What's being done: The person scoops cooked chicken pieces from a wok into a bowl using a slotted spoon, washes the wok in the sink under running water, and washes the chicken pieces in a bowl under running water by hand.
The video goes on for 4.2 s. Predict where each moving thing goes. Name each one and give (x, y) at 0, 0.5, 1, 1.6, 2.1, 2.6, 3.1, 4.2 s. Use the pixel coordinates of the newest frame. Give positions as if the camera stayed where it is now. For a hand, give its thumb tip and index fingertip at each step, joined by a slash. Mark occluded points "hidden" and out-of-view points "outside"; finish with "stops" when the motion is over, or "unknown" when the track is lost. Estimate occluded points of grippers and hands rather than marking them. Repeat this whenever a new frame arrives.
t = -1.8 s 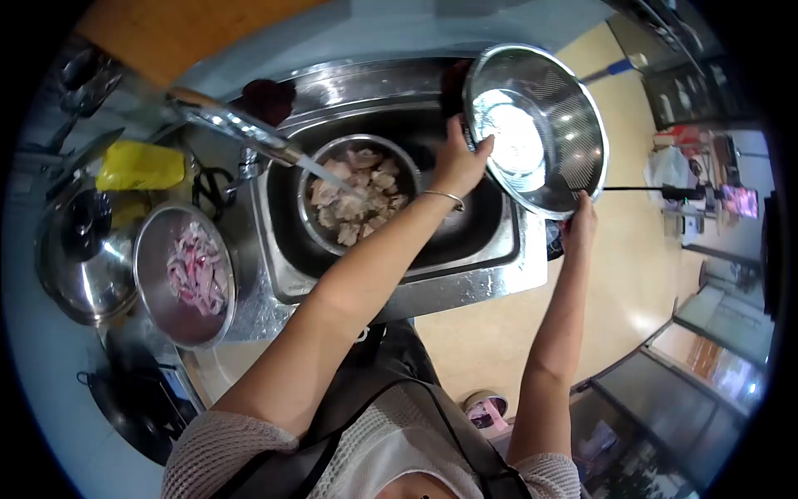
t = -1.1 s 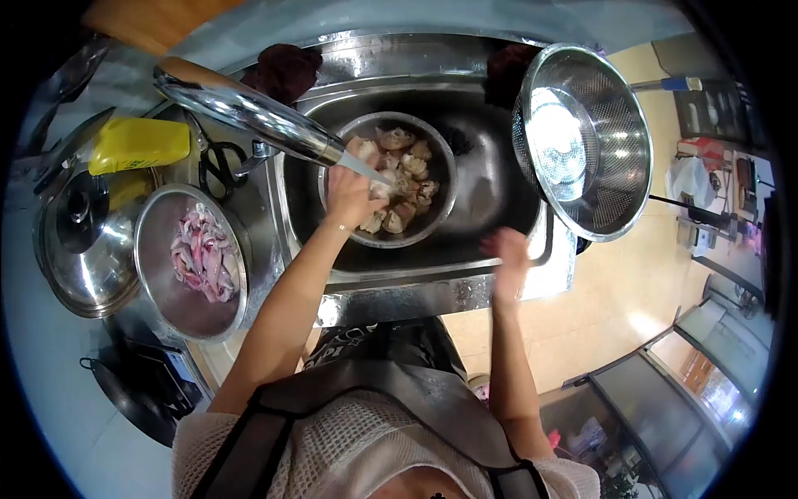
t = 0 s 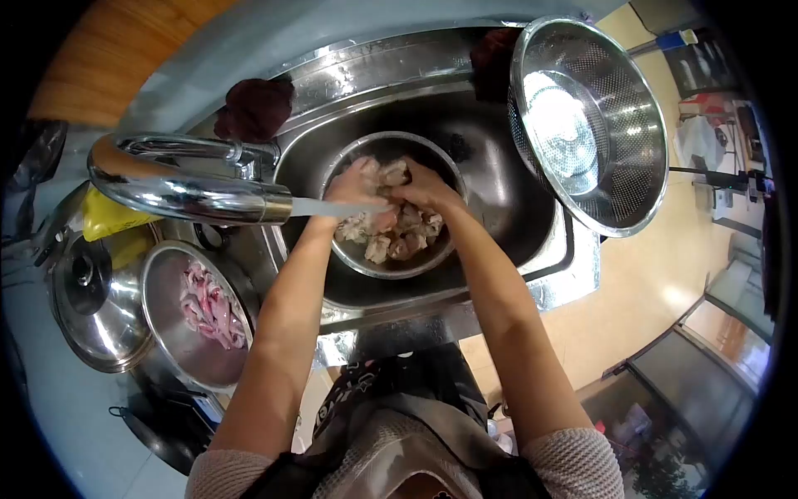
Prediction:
chicken pieces: (390, 212) (392, 206) (384, 212) (380, 224) (366, 223) (376, 209) (394, 200) (384, 195)
left hand: (385, 205)/(366, 158) (379, 205)/(368, 184) (377, 197)/(377, 191) (378, 200)/(343, 173) (372, 203)/(356, 184) (357, 200)/(334, 181) (364, 203)/(382, 206) (363, 221)/(345, 158)
right hand: (389, 197)/(399, 173) (406, 195)/(410, 158) (397, 210)/(399, 175) (408, 198)/(420, 168) (390, 212)/(395, 172) (394, 230)/(393, 177) (396, 186)/(401, 174) (380, 179)/(373, 156)

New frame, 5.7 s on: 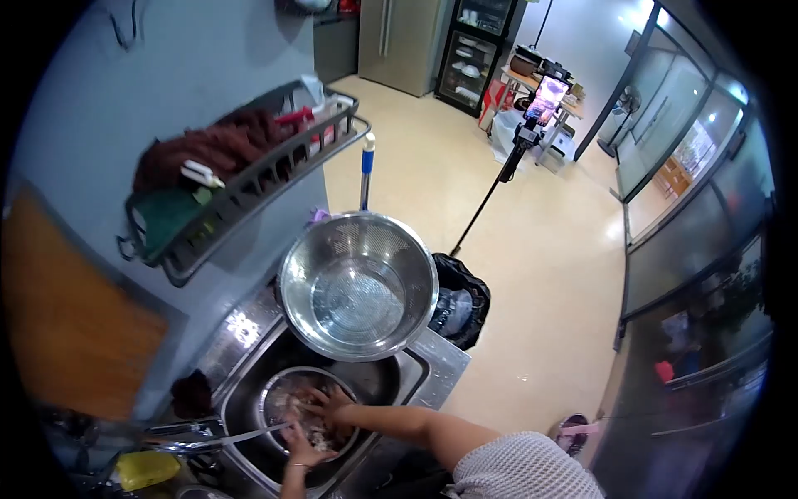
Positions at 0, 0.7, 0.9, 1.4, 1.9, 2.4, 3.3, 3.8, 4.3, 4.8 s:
chicken pieces: (312, 415) (297, 406) (292, 406) (292, 411) (308, 423) (304, 414) stops
left hand: (331, 452)/(288, 414) (331, 459)/(293, 426) (321, 454)/(298, 428) (316, 442)/(289, 427) (292, 423)/(273, 422) (292, 408)/(264, 392) (258, 440)/(271, 433) (258, 447)/(262, 438) (307, 473)/(300, 468) (335, 471)/(326, 465)
right hand: (329, 427)/(301, 405) (320, 445)/(319, 413) (328, 449)/(323, 413) (328, 444)/(328, 410) (323, 437)/(309, 405) (307, 408)/(303, 391) (280, 436)/(280, 426) outside (495, 469)/(512, 466) (547, 340)/(552, 347)

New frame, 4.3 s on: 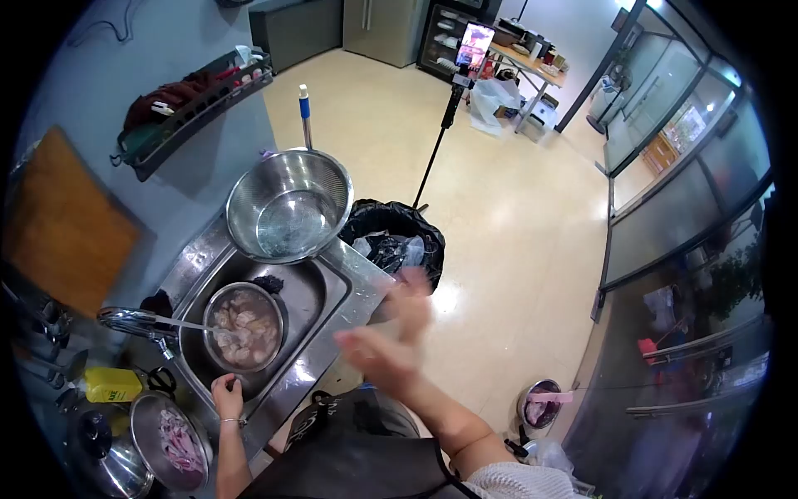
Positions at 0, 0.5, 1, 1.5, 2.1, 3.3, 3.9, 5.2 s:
left hand: (237, 383)/(231, 378) (260, 382)/(252, 375) (251, 388)/(245, 381) (229, 389)/(223, 381) (251, 382)/(245, 371) (271, 394)/(264, 386) (269, 395)/(262, 387) (251, 349)/(232, 338)
right hand: (343, 342)/(354, 337) (420, 226)/(424, 233) (337, 216)/(341, 219) (218, 227)/(211, 205) (403, 290)/(436, 312) (412, 204)/(415, 213) (419, 217)/(422, 227) (235, 324)/(239, 310)

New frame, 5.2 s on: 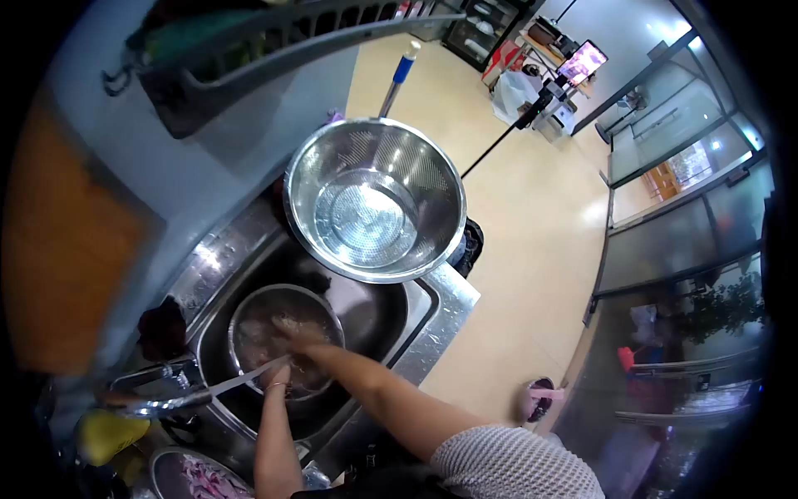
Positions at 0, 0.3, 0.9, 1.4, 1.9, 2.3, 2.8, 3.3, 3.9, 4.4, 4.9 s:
left hand: (293, 366)/(263, 350) (259, 344)/(258, 343) (299, 373)/(276, 347) (287, 354)/(258, 330) (278, 347)/(257, 318) (279, 360)/(259, 335) (286, 355)/(263, 338) (268, 340)/(272, 348) (294, 370)/(259, 336) (287, 357)/(251, 344) (261, 321)/(262, 322)
right hand: (277, 341)/(277, 319) (274, 331)/(283, 316) (298, 361)/(275, 332) (300, 331)/(271, 310) (302, 346)/(269, 318) (304, 332)/(284, 305) (315, 350)/(296, 327) (289, 318)/(297, 324) (314, 361)/(278, 334) (299, 340)/(288, 322) (273, 333)/(268, 311)

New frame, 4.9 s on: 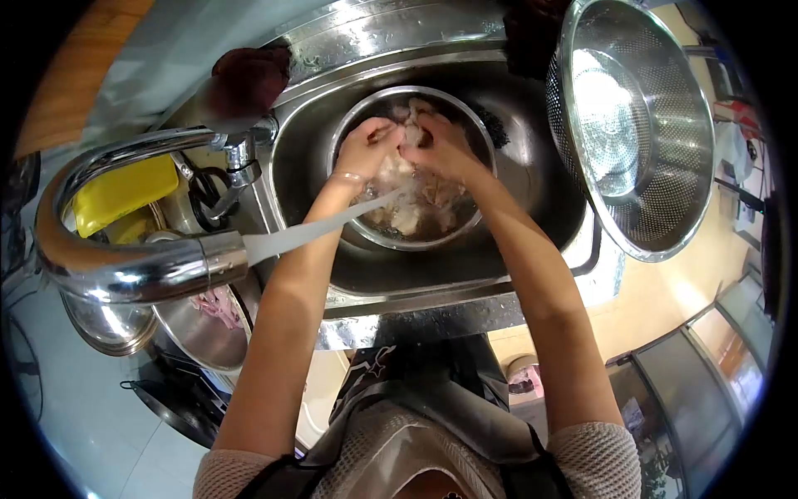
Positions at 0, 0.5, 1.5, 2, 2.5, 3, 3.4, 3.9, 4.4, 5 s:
chicken pieces: (407, 162) (405, 176) (407, 186) (403, 171) (412, 171) (410, 173) (531, 198) (616, 157) (605, 138) (605, 138)
left hand: (398, 130)/(395, 129) (402, 188)/(396, 165) (394, 230)/(392, 170) (393, 194)/(368, 172) (414, 124)/(416, 140) (414, 180)/(411, 176) (593, 289)/(595, 243) (656, 155)/(636, 93) (400, 190)/(390, 144) (396, 206)/(395, 165)
right hand: (404, 154)/(414, 122) (426, 199)/(407, 166) (439, 222)/(427, 162) (433, 180)/(431, 151) (430, 138)/(428, 147) (422, 177)/(417, 175) (614, 266)/(615, 230) (668, 157)/(669, 147) (482, 271)/(476, 254) (418, 202)/(427, 171)

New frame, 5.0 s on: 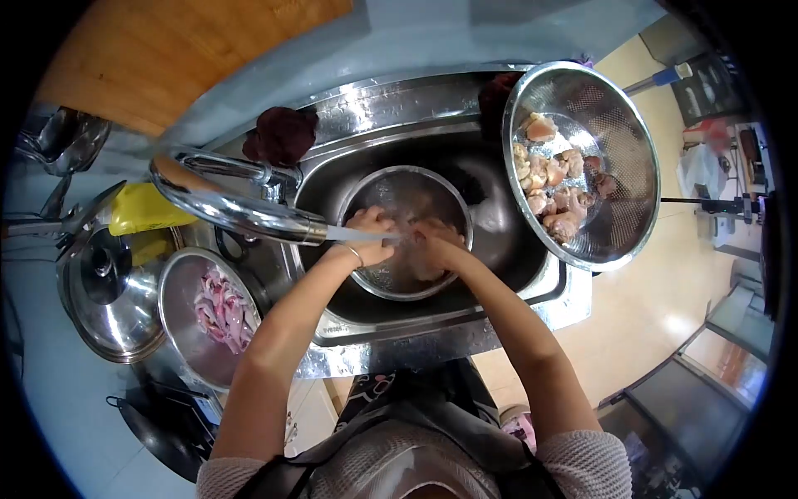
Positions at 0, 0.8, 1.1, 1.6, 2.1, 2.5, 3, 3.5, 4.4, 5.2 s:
chicken pieces: (557, 180) (395, 241) (419, 259) (568, 186) (565, 168) (565, 168) (404, 264) (402, 262) (593, 178) (565, 162)
left hand: (394, 249)/(394, 216) (376, 225)/(372, 218) (400, 256)/(378, 232) (592, 178)/(559, 142) (397, 282)/(391, 265) (386, 237)/(373, 201) (398, 244)/(397, 242) (395, 243)/(398, 245) (632, 181)/(598, 145) (343, 258)/(329, 244)
right hand: (412, 246)/(419, 222) (410, 235)/(414, 217) (445, 273)/(450, 240) (617, 191)/(625, 174) (625, 240)/(641, 226) (542, 275)/(560, 260) (404, 232)/(407, 232) (403, 242)/(406, 242) (640, 172)/(647, 152) (385, 273)/(392, 259)

